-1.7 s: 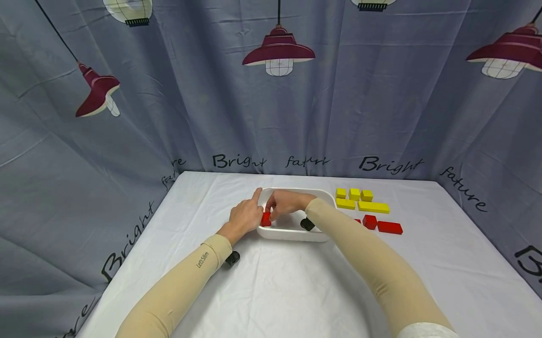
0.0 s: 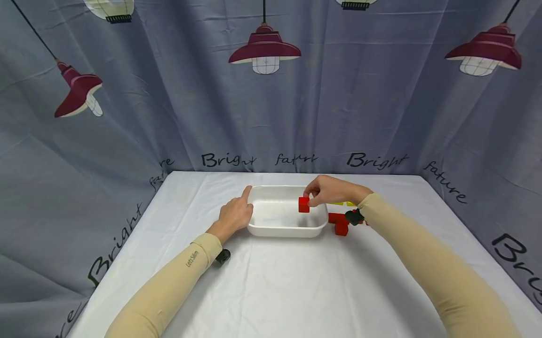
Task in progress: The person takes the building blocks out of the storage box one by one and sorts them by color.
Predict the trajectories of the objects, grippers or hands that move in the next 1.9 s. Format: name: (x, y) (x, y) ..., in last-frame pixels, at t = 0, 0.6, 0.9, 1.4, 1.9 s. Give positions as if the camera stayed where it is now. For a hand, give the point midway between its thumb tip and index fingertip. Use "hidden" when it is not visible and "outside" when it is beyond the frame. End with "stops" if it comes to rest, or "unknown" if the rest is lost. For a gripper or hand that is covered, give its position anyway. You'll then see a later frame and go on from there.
small red cube block: (304, 205) (330, 210) (341, 212) (355, 218) (365, 226)
right hand: (314, 203) (340, 208) (351, 212) (366, 218) (375, 224)

